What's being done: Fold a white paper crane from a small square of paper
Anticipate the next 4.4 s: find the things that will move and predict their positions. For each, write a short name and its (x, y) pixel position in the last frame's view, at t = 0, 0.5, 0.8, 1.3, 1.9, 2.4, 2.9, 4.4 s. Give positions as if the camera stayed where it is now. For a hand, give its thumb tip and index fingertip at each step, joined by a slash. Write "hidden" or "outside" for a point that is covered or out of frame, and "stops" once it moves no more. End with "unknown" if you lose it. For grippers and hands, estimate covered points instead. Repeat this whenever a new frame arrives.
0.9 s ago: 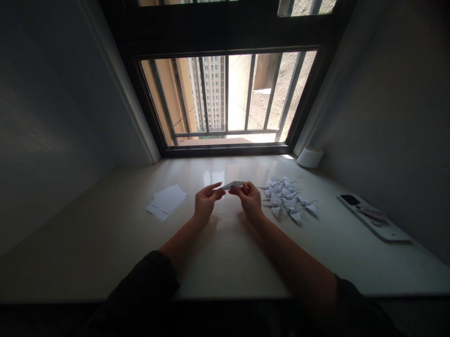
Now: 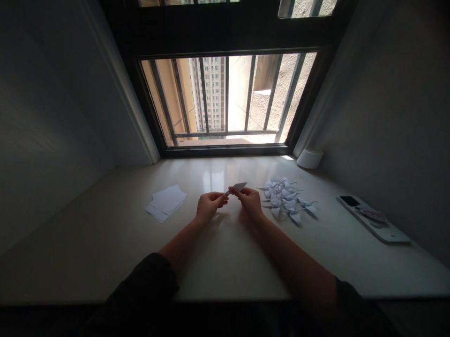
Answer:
white folded paper crane: (236, 188) (236, 188) (234, 188) (225, 189) (219, 190) (218, 190) (221, 188) (222, 189)
left hand: (229, 195)/(227, 196) (229, 195)/(229, 198) (228, 194)/(228, 190) (224, 189)/(223, 191) (223, 189)/(224, 193) (220, 187)/(220, 193) (227, 192)/(227, 191) (226, 194)/(226, 193)
right hand: (231, 188)/(231, 190) (232, 188)/(232, 191) (229, 192)/(233, 178) (228, 192)/(230, 180) (227, 193)/(228, 199) (225, 195)/(225, 190) (228, 192)/(227, 191) (229, 194)/(224, 194)

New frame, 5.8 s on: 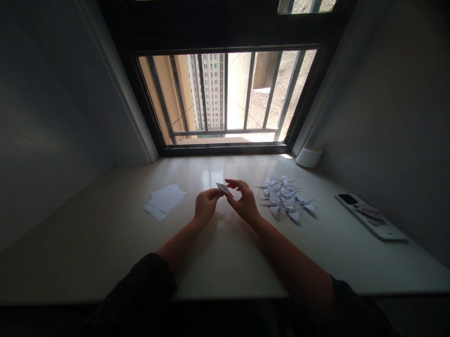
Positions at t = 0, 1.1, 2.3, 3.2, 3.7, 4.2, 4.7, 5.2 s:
left hand: (224, 193)/(226, 191) (222, 192)/(224, 190) (224, 189)/(223, 188) (225, 191)/(222, 185) (224, 190)/(223, 190) (225, 191)/(225, 191) (218, 185)/(219, 186) (219, 186)/(219, 185)
right hand: (229, 194)/(226, 181) (226, 192)/(226, 191) stops

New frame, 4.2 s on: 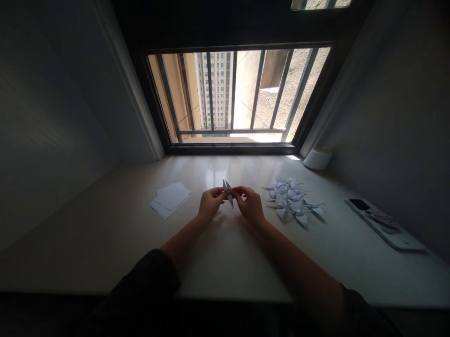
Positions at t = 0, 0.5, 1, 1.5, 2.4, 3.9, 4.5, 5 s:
white folded paper crane: (228, 191) (224, 187) (222, 186) (223, 186) (222, 188) (232, 199) (233, 199) (222, 187)
left hand: (231, 190)/(231, 190) (224, 184)/(224, 185) (224, 185)/(224, 184) (228, 187)/(227, 186) (224, 183)/(223, 187) (237, 199)/(236, 199) (238, 195)/(237, 199) (223, 182)/(223, 185)
right hand: (232, 191)/(230, 192) (228, 195)/(228, 191) (227, 194)/(228, 190) (226, 194)/(227, 198) (225, 194)/(224, 197) (232, 191)/(231, 192) (238, 184)/(235, 188) (227, 195)/(227, 191)

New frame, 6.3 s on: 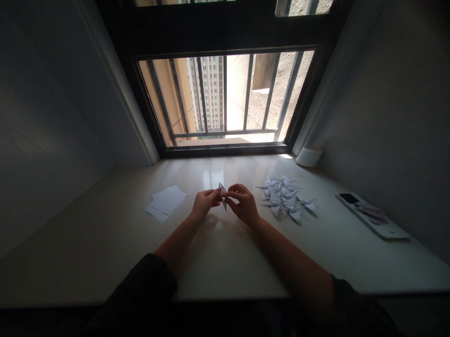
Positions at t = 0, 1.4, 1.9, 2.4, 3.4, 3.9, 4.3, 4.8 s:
left hand: (223, 189)/(223, 194) (223, 189)/(225, 191) (225, 191)/(225, 191) (223, 189)/(224, 191) (222, 188)/(223, 189) (221, 186)/(224, 190) (217, 184)/(218, 187) (222, 187)/(223, 193)
right hand: (225, 198)/(220, 197) (224, 194)/(225, 194) (225, 192)/(226, 191) (225, 194)/(227, 191) (224, 193)/(224, 195) (229, 193)/(224, 187) (227, 195)/(219, 187) (223, 197)/(222, 194)

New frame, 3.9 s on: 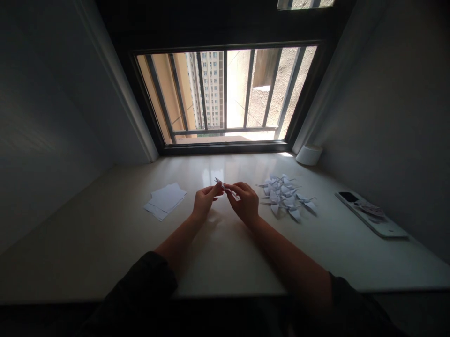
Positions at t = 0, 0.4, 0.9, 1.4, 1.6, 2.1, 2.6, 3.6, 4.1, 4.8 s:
right hand: (229, 191)/(223, 185) (227, 193)/(219, 185) (223, 195)/(222, 192) (224, 196)/(222, 194) (225, 196)/(222, 194) (222, 196)/(217, 192) (224, 191)/(222, 187) stops

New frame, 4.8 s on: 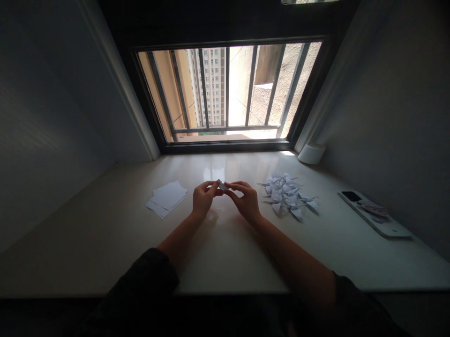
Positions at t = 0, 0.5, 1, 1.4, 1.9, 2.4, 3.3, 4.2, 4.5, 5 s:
left hand: (221, 181)/(222, 184) (228, 188)/(226, 182) (226, 188)/(225, 178) (224, 186)/(225, 183) (225, 188)/(226, 184) (225, 188)/(225, 185) (225, 188)/(226, 188) (222, 185)/(221, 182) (224, 184)/(220, 179) (227, 188)/(224, 179)
right hand: (225, 190)/(225, 183) (232, 185)/(230, 186) (228, 187)/(229, 186) (227, 188)/(232, 178) (230, 187)/(229, 185) (228, 188)/(229, 186) (227, 189)/(227, 188) (228, 187)/(228, 185) stops

